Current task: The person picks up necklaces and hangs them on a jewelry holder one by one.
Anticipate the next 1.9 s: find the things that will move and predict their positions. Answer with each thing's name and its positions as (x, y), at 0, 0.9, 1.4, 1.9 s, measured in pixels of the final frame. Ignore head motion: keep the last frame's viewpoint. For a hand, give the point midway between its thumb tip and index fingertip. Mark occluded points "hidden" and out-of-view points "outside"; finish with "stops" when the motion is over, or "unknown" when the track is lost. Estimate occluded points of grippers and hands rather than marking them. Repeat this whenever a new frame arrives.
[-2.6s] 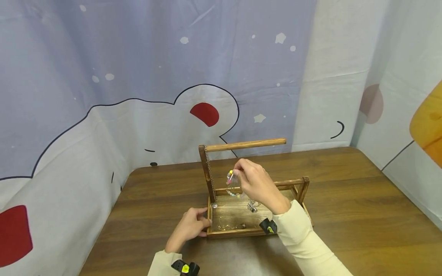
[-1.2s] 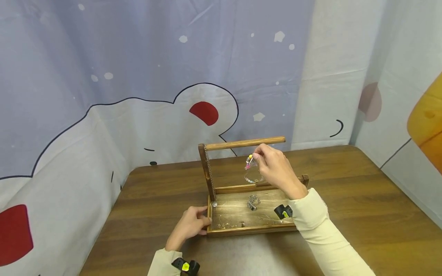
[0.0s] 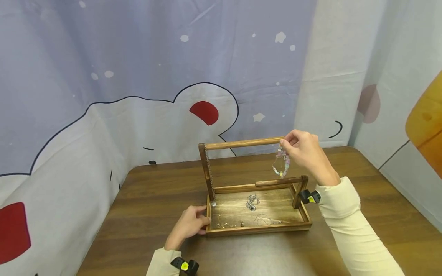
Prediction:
colorful beaded necklace: (281, 161) (286, 151) (281, 148) (273, 145)
right hand: (279, 143) (283, 131) (276, 125) (268, 122)

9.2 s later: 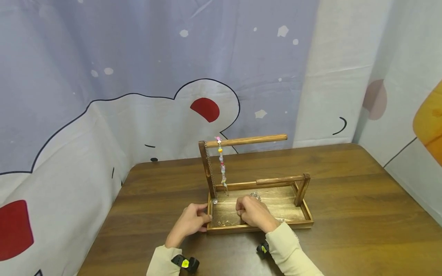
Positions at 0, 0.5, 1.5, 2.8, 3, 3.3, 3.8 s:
thin gold pendant necklace: (229, 223) (230, 223) (236, 209) (234, 204) (237, 201) (238, 195) (248, 170)
right hand: (238, 212) (243, 212) (236, 199) (232, 192) (232, 187) (235, 176) (242, 157)

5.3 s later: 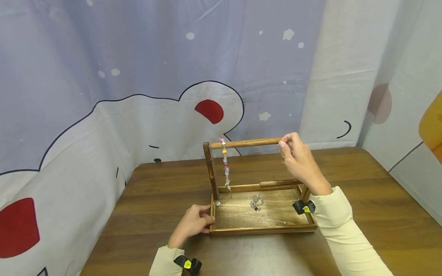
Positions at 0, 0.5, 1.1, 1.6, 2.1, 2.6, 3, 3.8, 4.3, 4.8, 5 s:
thin gold pendant necklace: (283, 159) (292, 156) (294, 152) (290, 146) (288, 147) (277, 151) (266, 153) (245, 156) (239, 158) stops
right hand: (277, 144) (287, 140) (291, 135) (290, 130) (285, 131) (273, 134) (262, 136) (241, 142) (235, 145) (235, 152) (236, 154)

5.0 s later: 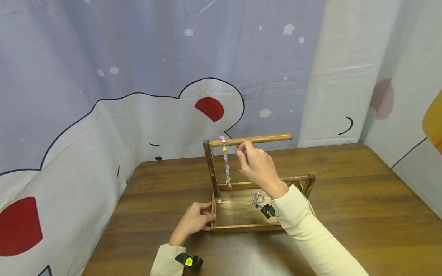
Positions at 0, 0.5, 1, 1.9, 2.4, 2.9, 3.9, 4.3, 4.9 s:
silver chain necklace with charms: (258, 199) (258, 199) (258, 199) (258, 199) (256, 200) (254, 201) (251, 204) (248, 205) (248, 199)
right hand: (236, 152) (244, 168) (241, 196) (259, 204) (262, 206) (258, 203) (245, 195) (243, 194) (244, 180)

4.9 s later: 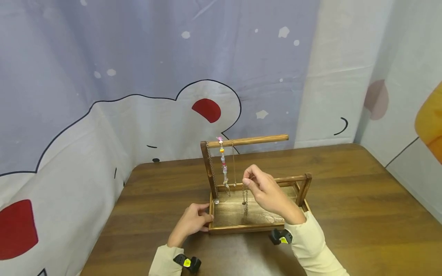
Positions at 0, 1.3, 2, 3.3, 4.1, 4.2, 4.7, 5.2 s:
silver chain necklace with charms: (245, 199) (249, 175) (261, 170) (284, 160) (288, 155) (288, 154) (285, 155) (279, 153)
right hand: (242, 180) (247, 152) (258, 146) (284, 137) (288, 130) (288, 130) (286, 129) (280, 131)

